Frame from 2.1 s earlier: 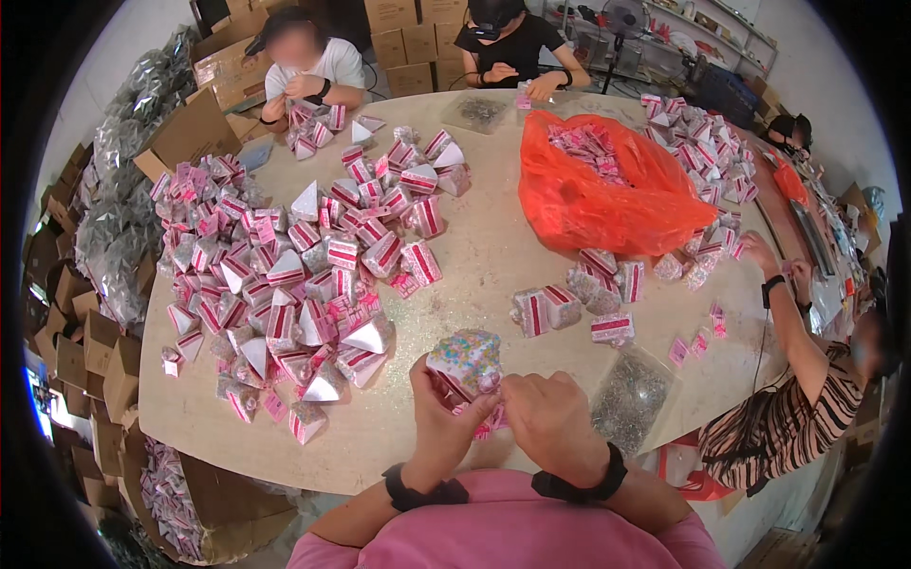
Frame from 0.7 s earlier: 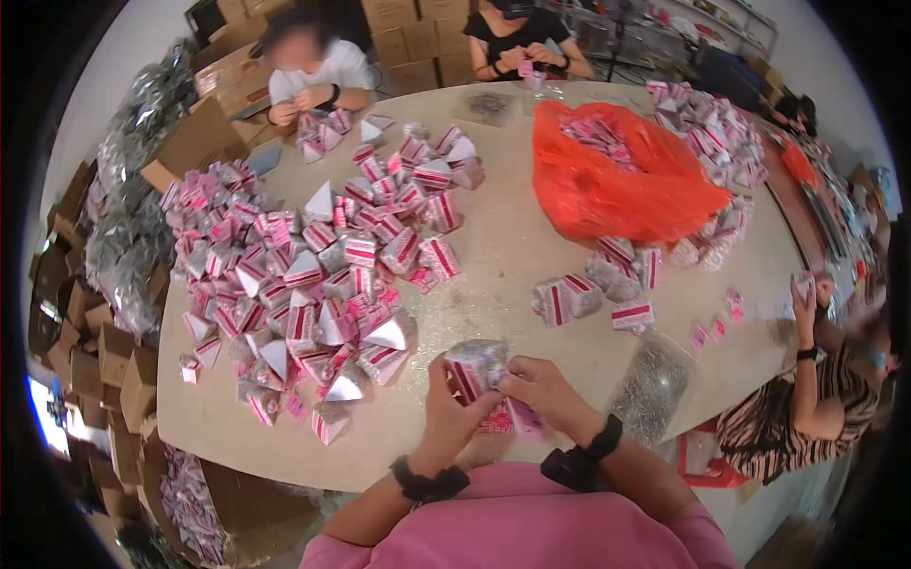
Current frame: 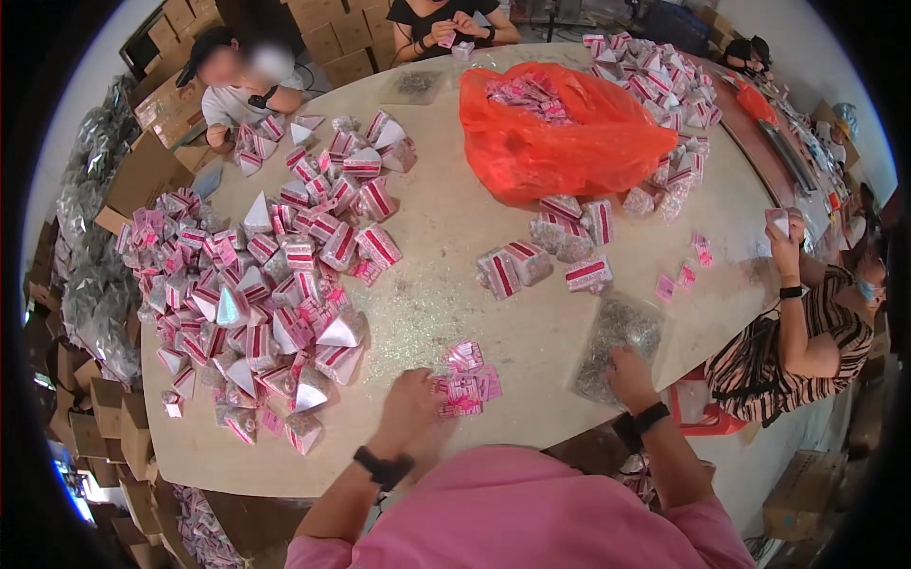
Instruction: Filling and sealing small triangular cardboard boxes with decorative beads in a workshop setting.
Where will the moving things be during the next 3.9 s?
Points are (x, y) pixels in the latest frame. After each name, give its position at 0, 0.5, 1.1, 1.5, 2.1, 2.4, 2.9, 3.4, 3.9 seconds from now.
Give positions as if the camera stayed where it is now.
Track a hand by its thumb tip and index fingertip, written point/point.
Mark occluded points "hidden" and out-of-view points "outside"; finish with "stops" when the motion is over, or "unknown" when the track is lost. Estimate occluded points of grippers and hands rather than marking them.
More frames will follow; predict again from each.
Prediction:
pink paper hang tag: hidden (462, 385) (449, 389) (450, 379) (453, 383) (457, 394) (465, 390) (473, 398) (478, 413)
left hand: (438, 394)/(425, 373) (469, 392)/(457, 374) (436, 374)/(441, 372) (436, 377)/(445, 364) (457, 390)/(452, 367) (458, 403)/(455, 376) (473, 411)/(459, 365) (475, 419)/(474, 376) (462, 436)/(484, 402)
right hand: (612, 371)/(615, 362) (624, 363)/(624, 360) (628, 364)/(622, 356) (623, 363)/(621, 361) (639, 357)/(640, 358) (630, 357)/(632, 358) (535, 388)/(537, 390) (508, 398)/(497, 391) (491, 406)/(497, 403)

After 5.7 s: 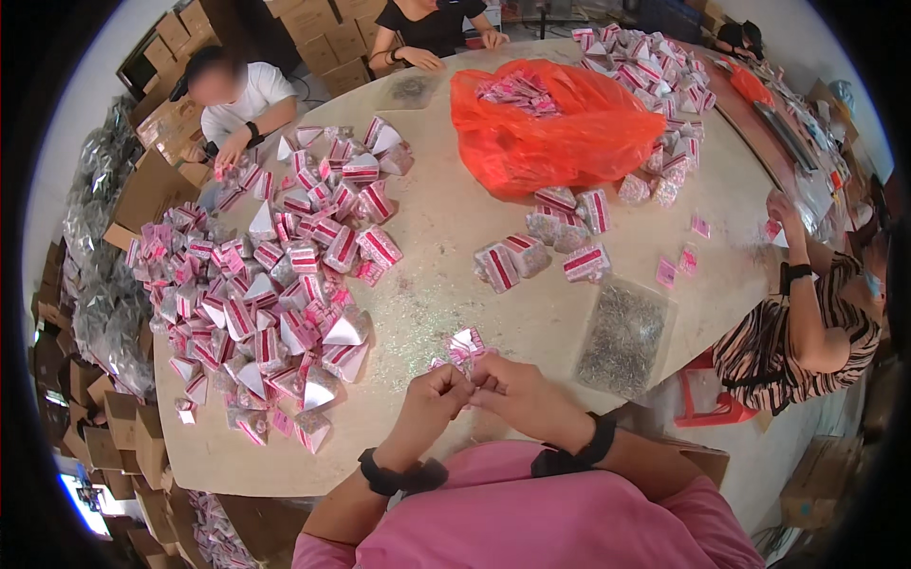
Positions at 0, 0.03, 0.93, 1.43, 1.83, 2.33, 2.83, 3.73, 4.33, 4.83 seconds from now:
glittery cake-slice ornament: (495, 266) (495, 266) (502, 272) (470, 293) (438, 344) (394, 334) (378, 330) (386, 326) (385, 323) (377, 322)
pink paper hang tag: (468, 384) (469, 384) hidden hidden (522, 386) (440, 377) (430, 384) (432, 384) (419, 375) (416, 369)
left hand: (472, 384)/(465, 395) (471, 381)/(466, 394) (505, 247)/(478, 245) (438, 283)/(460, 269) (413, 341)/(437, 308) (361, 344)/(402, 316) (358, 347)/(396, 314) (362, 335)/(407, 311) (365, 344)/(398, 311) (372, 348)/(378, 309)
right hand: (476, 395)/(476, 385) (477, 393)/(479, 386) (570, 385)/(569, 381) (546, 366)/(543, 365) (484, 340)/(474, 337) (443, 348)/(434, 343) (419, 357)/(407, 348) (419, 347)/(408, 339) (421, 349)/(411, 339) (429, 350)/(421, 338)

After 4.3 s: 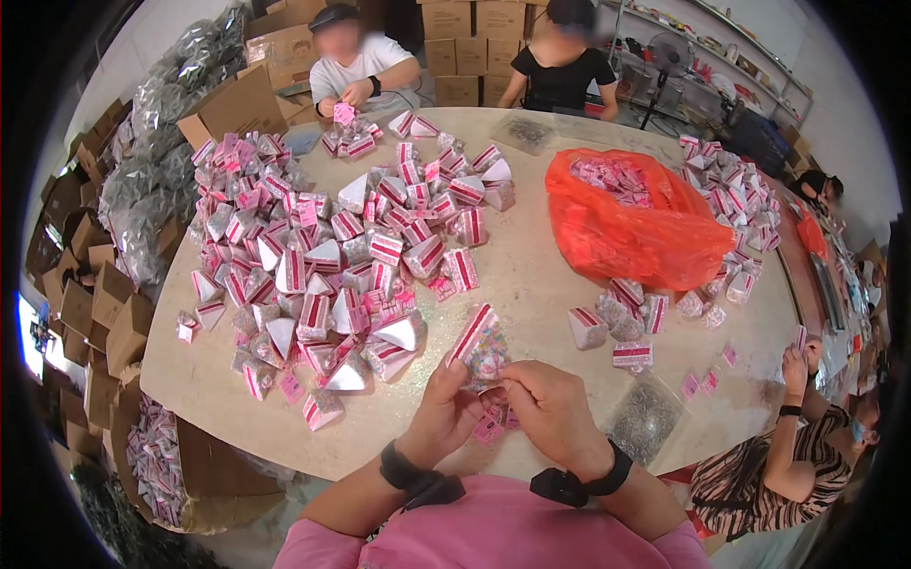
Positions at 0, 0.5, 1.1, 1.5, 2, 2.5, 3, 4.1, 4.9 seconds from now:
glittery cake-slice ornament: (481, 349) (473, 345) (477, 347) (482, 348) (481, 381) (480, 389) (484, 390) stops
left hand: (454, 359)/(485, 341) (463, 367)/(466, 331) (468, 369)/(467, 339) (478, 366)/(468, 349) (478, 369)/(475, 362) (468, 359)/(483, 374) (470, 357)/(488, 376) (477, 360)/(485, 375) (489, 367)/(486, 380)
right hand: (510, 384)/(503, 372) (514, 387)/(509, 374) (517, 385)/(509, 378) (515, 389)/(508, 377) (516, 390)/(510, 384) (508, 385)/(504, 380) (512, 386)/(510, 381) (515, 384)/(512, 379) (517, 390)/(516, 386)

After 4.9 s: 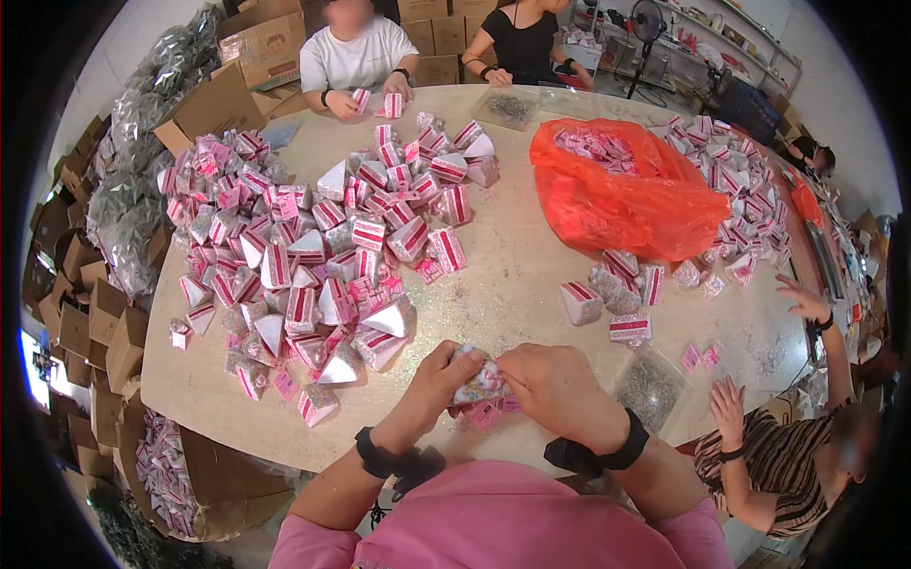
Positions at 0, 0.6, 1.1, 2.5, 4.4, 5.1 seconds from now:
glittery cake-slice ornament: (480, 380) (484, 381) (486, 391) (480, 390) (315, 264) (315, 264)
left hand: (478, 351)/(477, 365) (475, 366)/(479, 362) (484, 366)/(483, 369) (473, 382)/(480, 361) (439, 395)/(436, 367) (485, 409)/(482, 372)
right hand: (508, 374)/(507, 370) (515, 375)/(508, 369) (514, 380)/(513, 378) (512, 393)/(512, 383) (626, 424)/(628, 420) (640, 413)/(637, 414)

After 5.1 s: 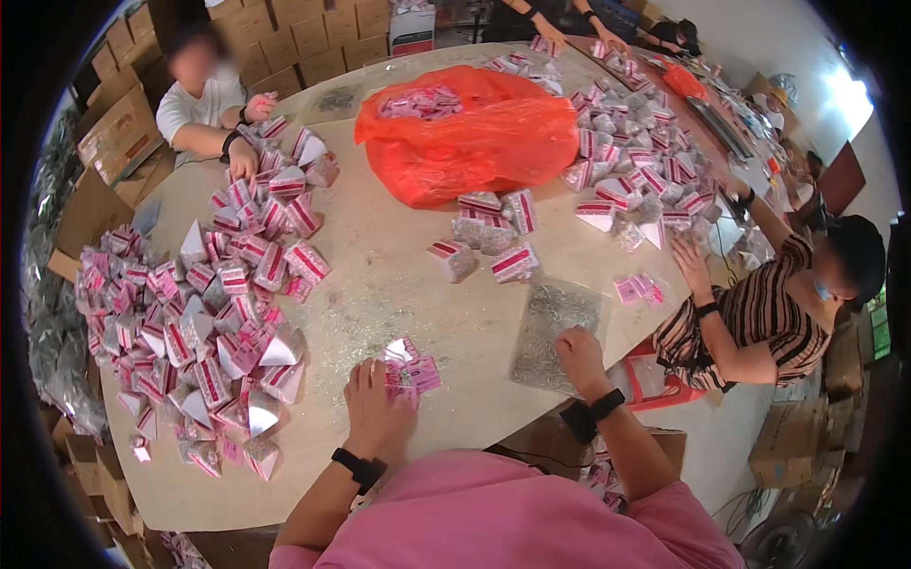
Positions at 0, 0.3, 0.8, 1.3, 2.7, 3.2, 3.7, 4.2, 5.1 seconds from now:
pink paper hang tag: hidden hidden hidden hidden hidden hidden hidden (406, 398) (386, 377)
left hand: (403, 398)/(384, 365) (406, 395)/(390, 367) (411, 398)/(402, 388) (411, 400)/(401, 393) (436, 397)/(430, 374) (519, 372)/(515, 354) (505, 376)/(501, 381) (401, 401)/(399, 384) (373, 380)/(388, 364)
right hand: (562, 342)/(560, 343) (565, 345)/(565, 345) (561, 345)/(565, 342) (562, 344)/(566, 347) (568, 343)/(566, 343) (549, 355)/(547, 355) (526, 367)/(525, 368) (513, 355)/(512, 354) (444, 374)/(444, 372)

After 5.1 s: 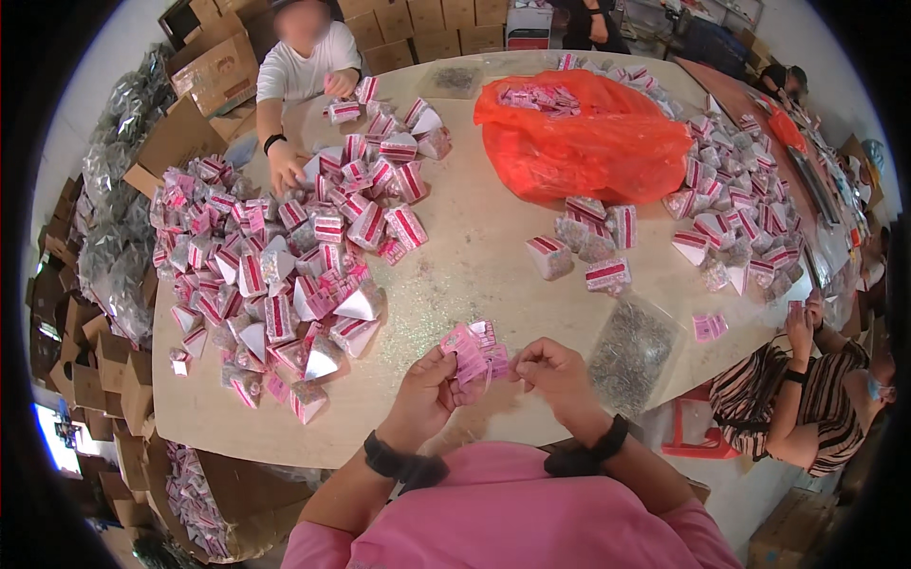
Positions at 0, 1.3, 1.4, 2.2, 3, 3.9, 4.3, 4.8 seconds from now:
glittery cake-slice ornament: (549, 256) (549, 256) (549, 256) (549, 256) (549, 256) (501, 284) (443, 305) (417, 316)
pink paper hang tag: (464, 354) (487, 414) (485, 418) (514, 428) hidden hidden hidden hidden
left hand: (451, 354)/(468, 342) (467, 384)/(461, 383) (464, 385)/(458, 385) (484, 391)/(481, 392) (539, 291)/(521, 287) (485, 304)/(497, 280) (449, 342)/(431, 290) (437, 352)/(405, 294)
right hand: (520, 365)/(521, 363) (477, 367)/(477, 368) (473, 369)/(473, 370) (489, 391)/(490, 389) (572, 383)/(570, 375) (585, 358)/(580, 352) (484, 356)/(475, 338) (464, 360)/(451, 343)

